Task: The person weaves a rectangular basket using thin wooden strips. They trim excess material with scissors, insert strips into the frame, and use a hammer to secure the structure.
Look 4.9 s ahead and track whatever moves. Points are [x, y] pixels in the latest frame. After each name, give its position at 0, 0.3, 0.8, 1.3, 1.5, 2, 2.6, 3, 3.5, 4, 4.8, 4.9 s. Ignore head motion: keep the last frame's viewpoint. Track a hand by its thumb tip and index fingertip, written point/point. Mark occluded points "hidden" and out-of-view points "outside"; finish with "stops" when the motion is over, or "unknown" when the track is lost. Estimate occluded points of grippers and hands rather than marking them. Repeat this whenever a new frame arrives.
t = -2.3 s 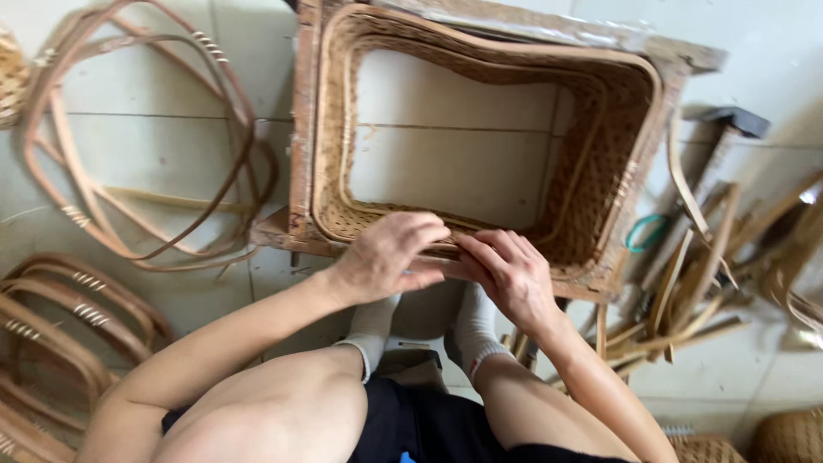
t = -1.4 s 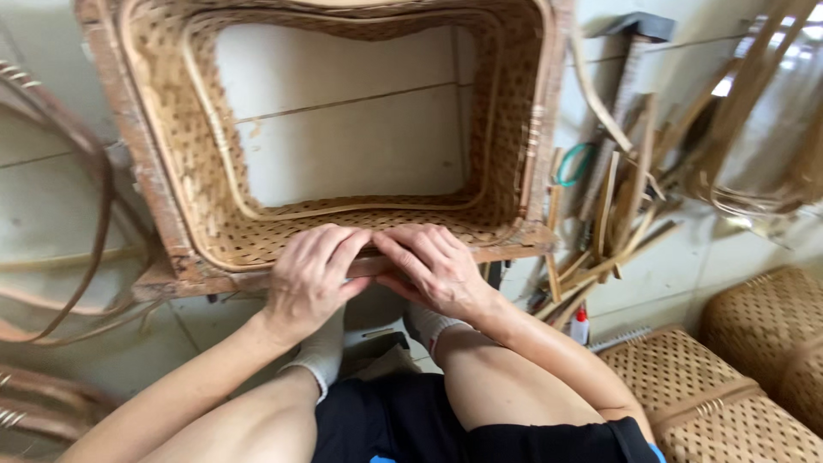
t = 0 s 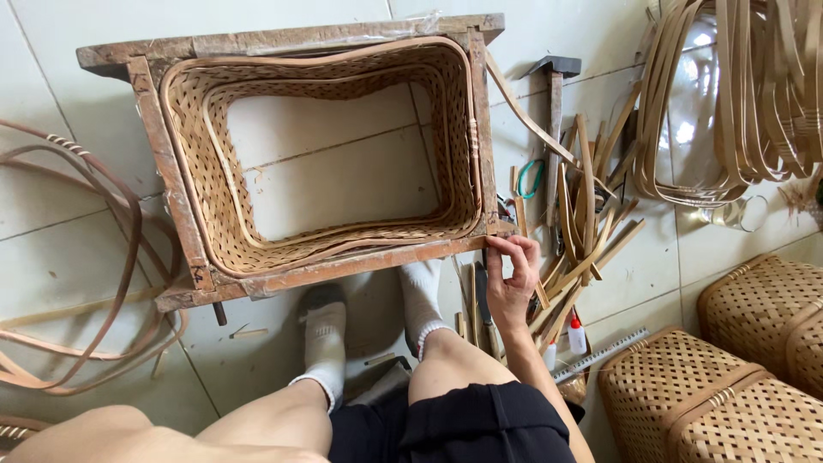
woven rectangular basket in wooden frame: [328, 161] [328, 161] [328, 161] [328, 161] [328, 161] [328, 161] [307, 148] [310, 148] [304, 153] [304, 161] [317, 160] [321, 158]
green-handled scissors: [531, 174] [531, 174] [531, 174] [531, 174] [531, 174] [531, 174] [531, 174] hidden hidden hidden [608, 221] [590, 218]
left hand: outside/[423, 384] outside/[425, 449] [388, 242]/[397, 231] [388, 239]/[397, 227] [390, 239]/[397, 226] [388, 242]/[390, 230] [390, 251]/[388, 234] [390, 251]/[391, 232] [381, 252]/[386, 233] [381, 249]/[385, 231] [396, 253]/[411, 220] [398, 251]/[412, 223]
right hand: [491, 248]/[493, 239] [492, 250]/[494, 241] [514, 258]/[513, 247] [481, 283]/[500, 269] [478, 283]/[491, 278] [511, 257]/[513, 252] [527, 182]/[538, 166] [544, 171]/[546, 175] [551, 191]/[545, 188] [527, 196]/[531, 193] [600, 246]/[600, 230] [578, 236]/[588, 223]

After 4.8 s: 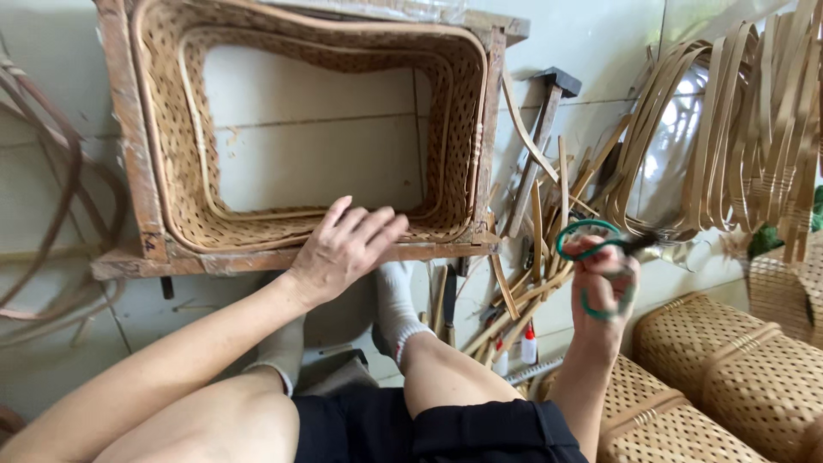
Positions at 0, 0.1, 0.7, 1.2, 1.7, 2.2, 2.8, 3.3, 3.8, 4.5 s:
woven rectangular basket in wooden frame: [309, 131] [314, 130] [282, 50] [277, 91] [275, 93] [275, 94] [278, 91] [275, 90] stops
green-handled scissors: [611, 257] [592, 250] [455, 105] [420, 182] [411, 193] [409, 208] [410, 202] [404, 203] [404, 213] [389, 220]
left hand: [379, 250]/[403, 218] [381, 247]/[403, 221] [349, 235]/[361, 191] [341, 271]/[329, 240] [365, 258]/[346, 241] [339, 272]/[328, 248] [340, 269]/[326, 249] stops
right hand: [595, 279]/[597, 263] [573, 264]/[585, 253] [450, 127]/[460, 85] [425, 193]/[437, 169] [429, 212]/[413, 161] [423, 210]/[426, 179] [421, 222]/[411, 175] [416, 220]/[397, 175] [412, 199]/[411, 183] [403, 234]/[390, 193]

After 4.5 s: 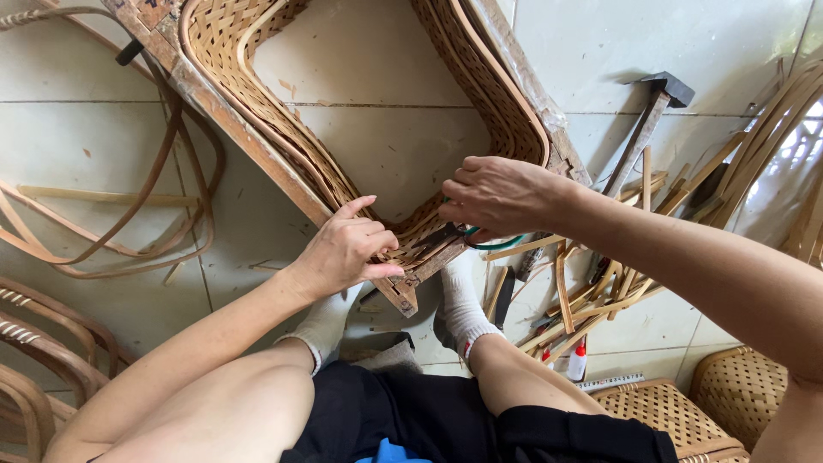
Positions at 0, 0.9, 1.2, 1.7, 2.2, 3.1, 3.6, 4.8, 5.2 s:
green-handled scissors: [460, 231] [462, 233] [461, 233] [459, 238] [449, 258] [447, 258] [450, 267] [427, 274] [464, 301]
left hand: [400, 274]/[389, 250] [400, 277]/[388, 252] [399, 277]/[389, 252] [406, 272]/[397, 253] [405, 268]/[395, 248] [383, 273]/[388, 250] [387, 265]/[387, 247] [368, 254]/[365, 238] [350, 245]/[366, 208]
right hand: [471, 247]/[464, 203] [462, 226]/[466, 202] [470, 219]/[484, 204] [468, 264]/[472, 210] [457, 283]/[467, 239] [453, 285]/[478, 243] [451, 288]/[467, 245] [434, 284]/[454, 266] [450, 300]/[462, 280]

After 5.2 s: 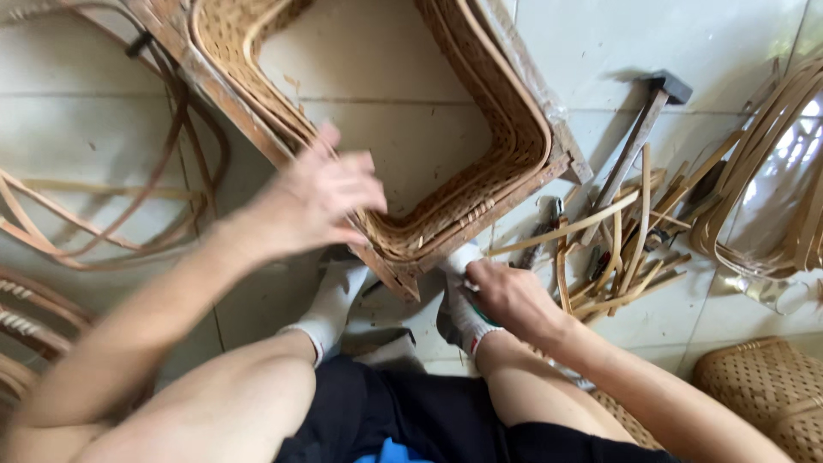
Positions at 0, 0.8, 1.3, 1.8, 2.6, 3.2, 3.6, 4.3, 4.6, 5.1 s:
woven rectangular basket in wooden frame: [370, 85] [411, 76] [412, 99] stops
green-handled scissors: [473, 296] [565, 169] [591, 231] [578, 239] [552, 228] [549, 229] [544, 227] [552, 226] [549, 222] [531, 222]
left hand: [364, 236]/[380, 199] [403, 212]/[397, 168] [505, 233]/[491, 215] [513, 224]/[492, 212] [481, 217]/[479, 203] [480, 205]/[475, 199] [482, 202]/[477, 197] stops
right hand: [460, 295]/[471, 275] [545, 163]/[557, 139] [588, 251]/[611, 235] [575, 259]/[603, 228] [546, 250]/[582, 224] [543, 254]/[573, 217] [537, 249]/[573, 212] [544, 250]/[582, 212] [535, 245]/[579, 213] [516, 243]/[556, 217]

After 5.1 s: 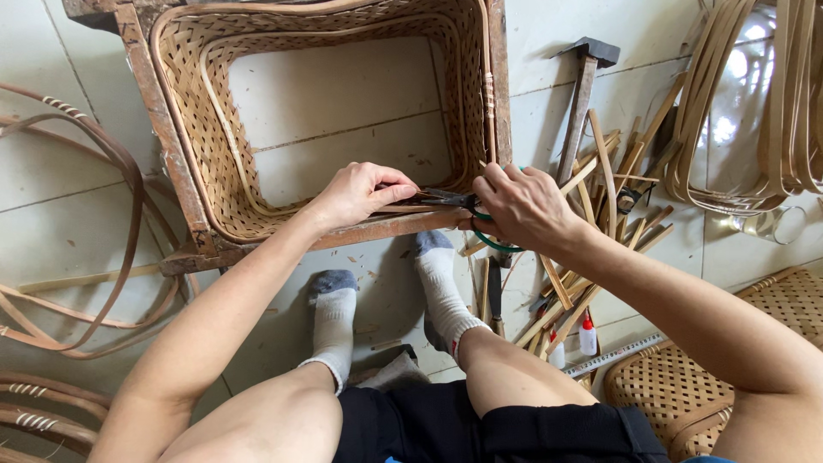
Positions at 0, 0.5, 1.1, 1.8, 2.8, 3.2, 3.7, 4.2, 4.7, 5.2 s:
green-handled scissors: [471, 202] [454, 204] [445, 204] [444, 202] [430, 202] [428, 202] [413, 201] [407, 204] stops
left hand: [413, 193]/[412, 191] [383, 201]/[393, 198] [382, 199]/[390, 197] [379, 200]/[390, 190] [347, 204]/[358, 188] [347, 203]/[358, 185] [345, 202]/[358, 184] [322, 169]/[345, 173] [318, 176]/[329, 177] [331, 197]/[336, 200]
right hand: [462, 226]/[493, 191] [457, 223]/[477, 187] [443, 224]/[469, 192] [447, 223]/[467, 189] [437, 225]/[455, 189] [430, 225]/[457, 194] [421, 223]/[434, 183] [422, 228]/[434, 188] [404, 231]/[426, 193] [411, 221]/[434, 193]

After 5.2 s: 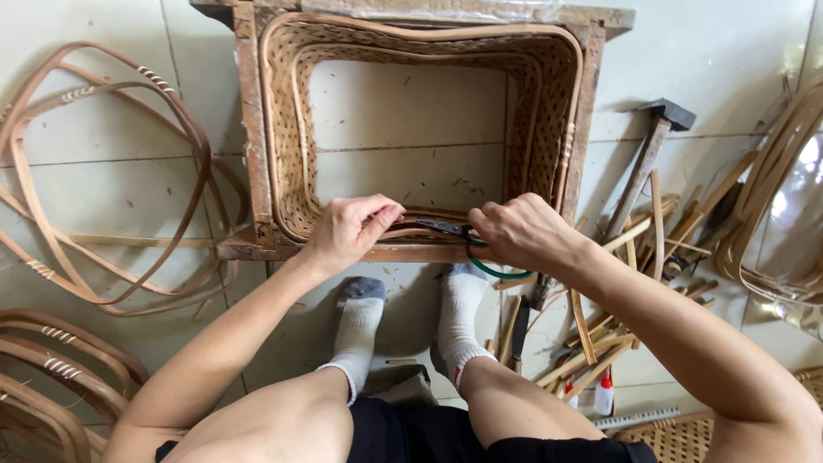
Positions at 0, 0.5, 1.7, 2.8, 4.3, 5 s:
woven rectangular basket in wooden frame: [414, 131] [414, 129] [404, 140] [396, 155] [397, 145] [398, 145]
green-handled scissors: [468, 233] [634, 71] [601, 111] stops
knife with dark blade and long wooden handle: [517, 350] [517, 350] [517, 350] [576, 328] [657, 278] [608, 319]
left hand: [396, 212]/[397, 214] [427, 264]/[423, 216] [436, 269]/[434, 227] [441, 251]/[435, 243] [441, 242]/[436, 233] [436, 243]/[432, 232]
right hand: [465, 248]/[493, 225] [623, 75]/[640, 83] [616, 220]/[618, 215] [562, 252]/[574, 261] [534, 260]/[525, 229] [527, 273]/[525, 235]

